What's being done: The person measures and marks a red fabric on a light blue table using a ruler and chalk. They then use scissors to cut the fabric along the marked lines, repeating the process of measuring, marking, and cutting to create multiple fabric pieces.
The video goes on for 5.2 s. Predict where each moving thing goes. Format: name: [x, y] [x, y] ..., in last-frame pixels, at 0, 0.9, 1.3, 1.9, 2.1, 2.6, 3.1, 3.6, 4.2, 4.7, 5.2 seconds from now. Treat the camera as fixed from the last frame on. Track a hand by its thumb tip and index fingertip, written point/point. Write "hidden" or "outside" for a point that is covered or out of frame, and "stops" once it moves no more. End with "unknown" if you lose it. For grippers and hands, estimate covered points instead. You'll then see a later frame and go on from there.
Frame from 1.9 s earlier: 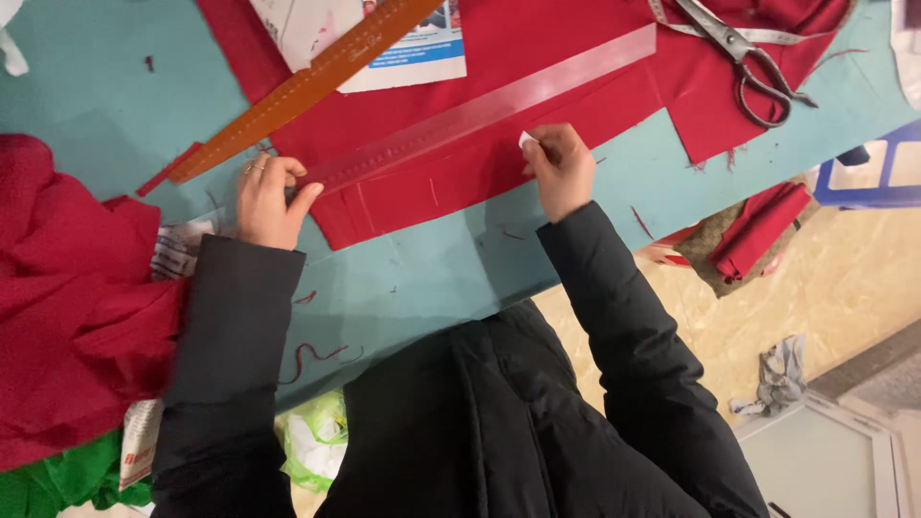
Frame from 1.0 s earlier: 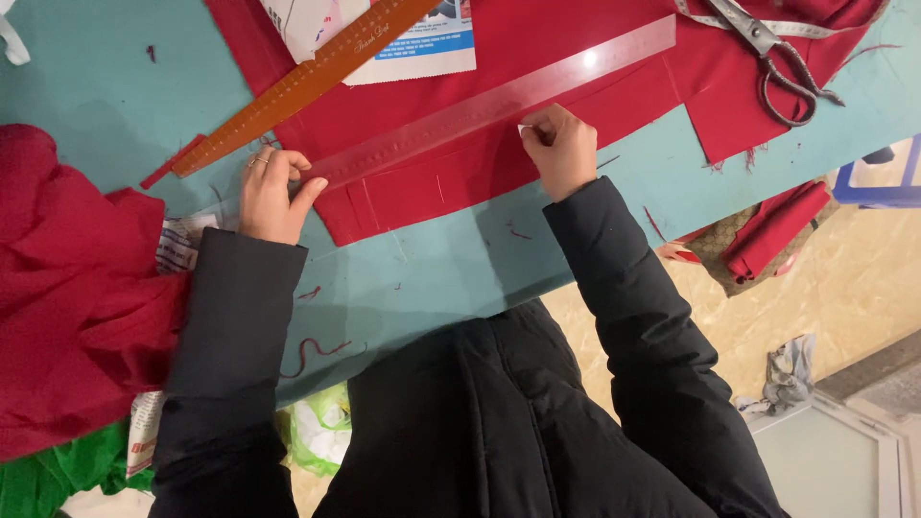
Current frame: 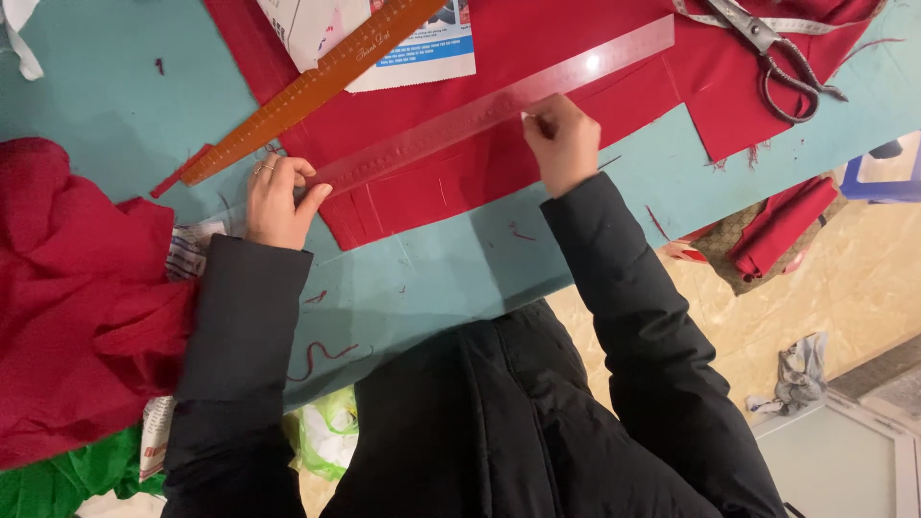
clear plastic straight ruler: [472, 117] [477, 116] [480, 114] [463, 117] [468, 115] [497, 162] [474, 161] [479, 161] [488, 160] [485, 158] [473, 154]
white tailor's chalk: [525, 117] [522, 236] [518, 237] [516, 239] [520, 240] stops
left hand: [329, 187]/[308, 176] [332, 186]/[312, 177] [331, 186]/[312, 173] [318, 190]/[301, 179] [317, 190]/[307, 178] [342, 223]/[329, 216] [345, 214]/[333, 208] [341, 216]/[332, 205] [346, 228]/[339, 207] [348, 222]/[342, 199] [334, 225]/[329, 206]
right hand: [526, 121]/[528, 111] [524, 241]/[527, 239] [522, 242]/[525, 239] [521, 243]/[522, 243] [525, 246]/[523, 241] [517, 245]/[523, 242] [523, 242]/[528, 241] [520, 242]/[526, 239] [526, 242]/[529, 242] stops

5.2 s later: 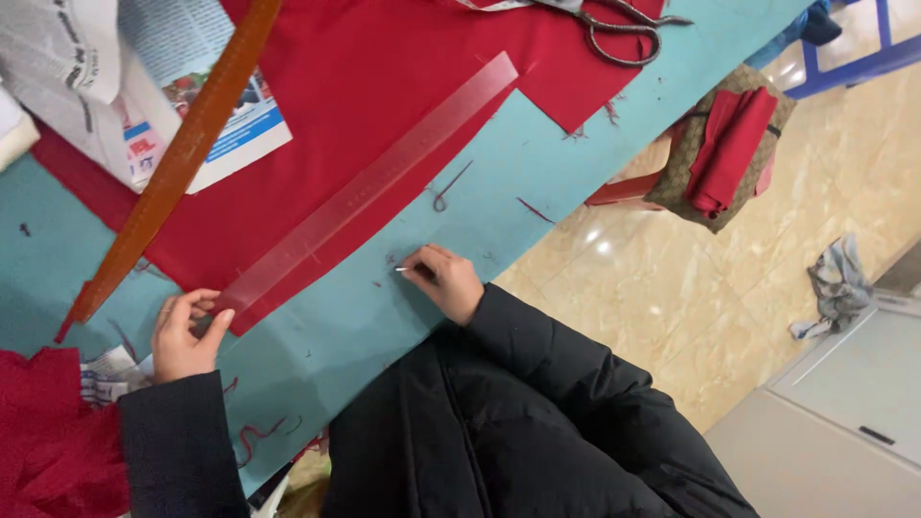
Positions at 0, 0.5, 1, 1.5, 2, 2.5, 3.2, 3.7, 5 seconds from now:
clear plastic straight ruler: [348, 199] [349, 203] [350, 203] [346, 207] [350, 200] [349, 203] [352, 201] [354, 200] [435, 281]
white tailor's chalk: [401, 269] [402, 272] [405, 269] [392, 275] [398, 200] [395, 199] [402, 199] [413, 299] hidden
left hand: [225, 311]/[215, 295] [229, 312]/[213, 297] [242, 308]/[221, 295] [246, 304]/[227, 291] [238, 310]/[220, 296] [240, 310]/[221, 296] [239, 310]/[221, 297] [239, 311]/[221, 297] [420, 261]/[363, 212]
right hand: [405, 273]/[407, 271] [405, 274]/[407, 273] [407, 270]/[406, 267] [395, 278]/[394, 274] [400, 200]/[404, 196] [403, 201]/[406, 198] [405, 201]/[412, 198] [417, 298]/[419, 299] [475, 344]/[477, 342]

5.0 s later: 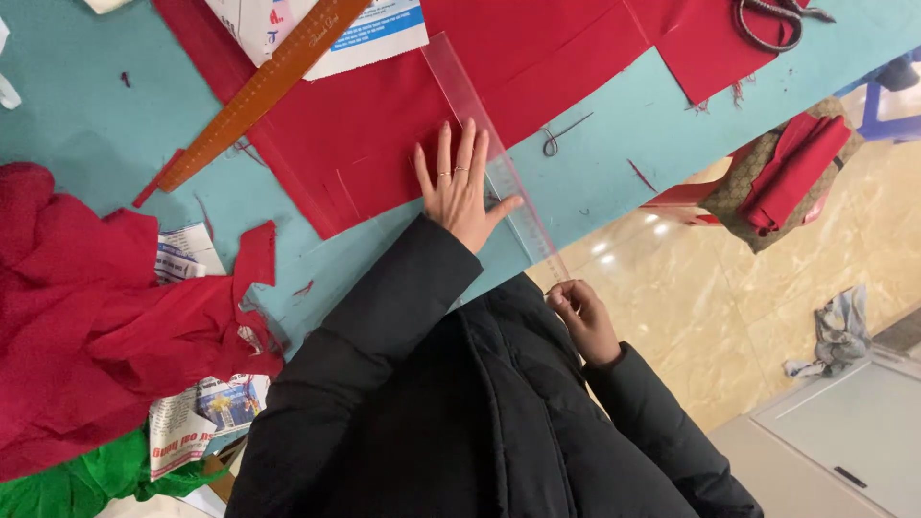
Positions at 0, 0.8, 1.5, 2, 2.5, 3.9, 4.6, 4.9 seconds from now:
clear plastic straight ruler: [527, 223] [534, 222] [533, 222] [527, 225] [641, 142] outside outside outside
white tailor's chalk: hidden [516, 116] [541, 233] [555, 303] [621, 235] [765, 99] [785, 138] [809, 189]
left hand: [521, 198]/[484, 133] [526, 193]/[483, 120] [527, 194]/[487, 122] [525, 200]/[484, 124] [372, 245]/[302, 215] [657, 160]/[664, 145] [705, 190]/[767, 136] [712, 182]/[756, 135]
right hand: [547, 296]/[546, 296] [518, 116]/[522, 115] [520, 153]/[519, 148] [550, 301]/[552, 295] [628, 235]/[628, 235] [777, 97]/[764, 107] [794, 138]/[785, 145] [814, 186]/[803, 197]

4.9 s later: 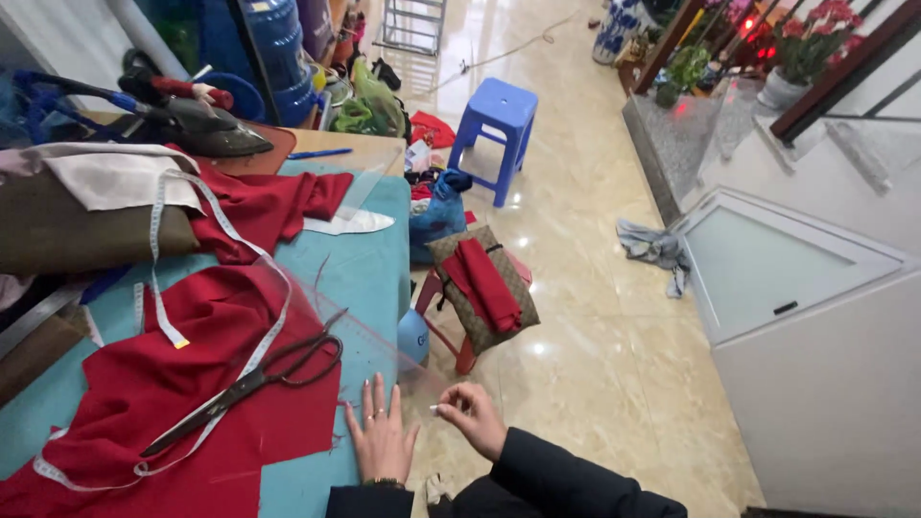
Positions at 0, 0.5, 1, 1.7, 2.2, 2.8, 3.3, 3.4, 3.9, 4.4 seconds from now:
clear plastic straight ruler: [377, 345] [347, 346] [305, 366] [317, 371] [268, 346] [257, 333] [246, 370] stops
white tailor's chalk: [435, 407] [406, 389] [379, 387] [384, 388] [316, 351] [284, 330] hidden hidden hidden hidden
large metal tailor's scissors: [250, 381] [250, 381] [250, 381] [250, 381] [250, 381] [250, 381] [250, 381] [250, 381] [239, 392] [284, 474]
left hand: [417, 427]/[396, 385] [410, 407]/[402, 384] [400, 403]/[392, 389] [402, 405]/[393, 385] [401, 407]/[393, 391] [402, 407]/[396, 392] [402, 396]/[394, 395] [406, 389]/[398, 385] outside outside
right hand: [433, 406]/[441, 411] [406, 387]/[411, 388] [380, 383]/[385, 387] [388, 384]/[392, 387] [317, 345]/[324, 345] [296, 322]/[286, 310] [318, 368]/[299, 344] [314, 367]/[299, 341] [303, 360]/[295, 331] [348, 449]/[338, 418]

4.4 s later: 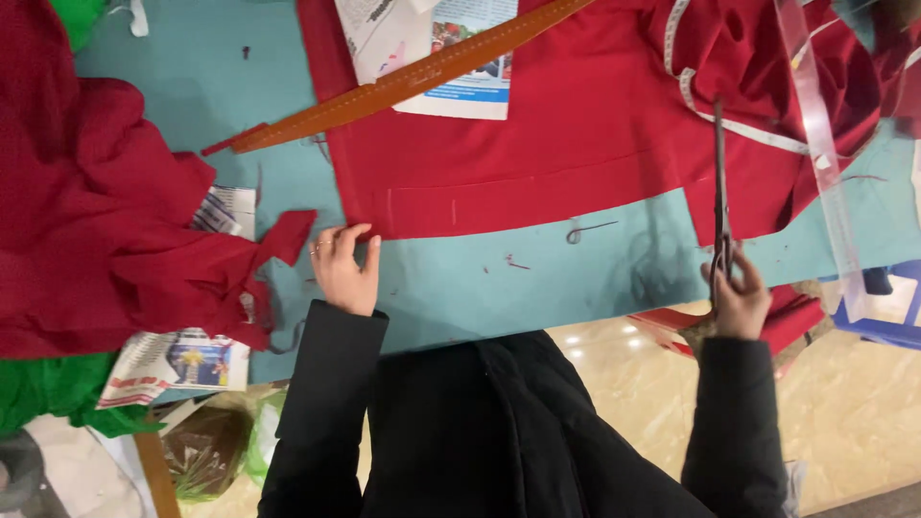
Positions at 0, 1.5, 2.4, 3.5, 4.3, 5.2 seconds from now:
large metal tailor's scissors: [721, 223] [571, 318] [553, 316] [540, 323] [589, 350] [589, 317]
left hand: [375, 235]/[366, 227] [387, 219]/[372, 222] [379, 219]/[363, 223] [372, 215]/[358, 212] [590, 222]/[599, 193] [480, 240]/[458, 208]
right hand: [708, 266]/[731, 247] [546, 363]/[559, 331] [534, 360]/[545, 326] [525, 366]/[541, 330] [559, 386]/[580, 357] [569, 360]/[580, 327]

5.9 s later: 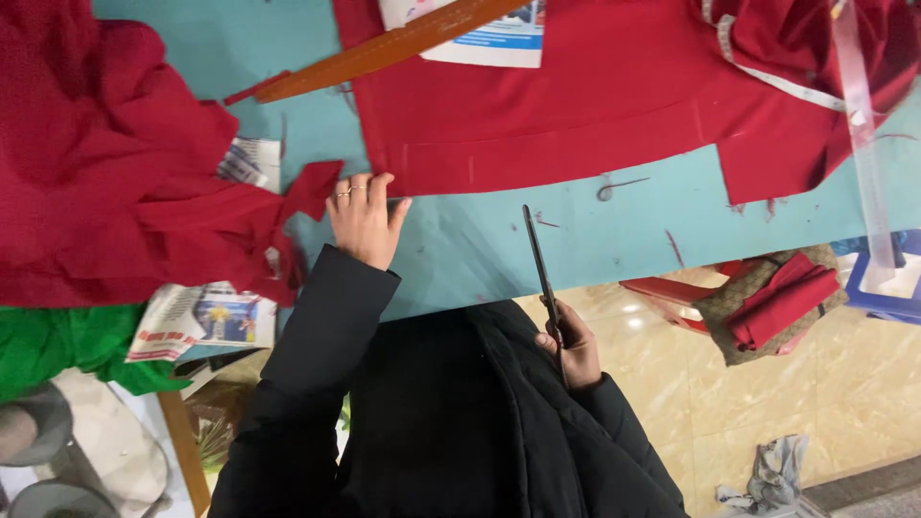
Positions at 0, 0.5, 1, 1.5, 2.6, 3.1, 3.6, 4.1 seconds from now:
large metal tailor's scissors: [547, 288] [489, 300] [481, 329] [475, 321] [540, 334] [590, 340] [609, 337] [552, 317]
left hand: [409, 199]/[387, 180] [378, 202]/[366, 179] [371, 180]/[375, 168] [411, 152]/[404, 158] [575, 180]/[588, 163] [663, 170]/[670, 147] [691, 196]/[723, 164] [453, 200]/[455, 160]
right hand: [532, 335]/[542, 300] [474, 350]/[494, 313] [456, 373]/[482, 342] [458, 370]/[476, 335] [514, 373]/[543, 344] [570, 379]/[590, 352] [587, 369]/[609, 345] [531, 364]/[551, 329]

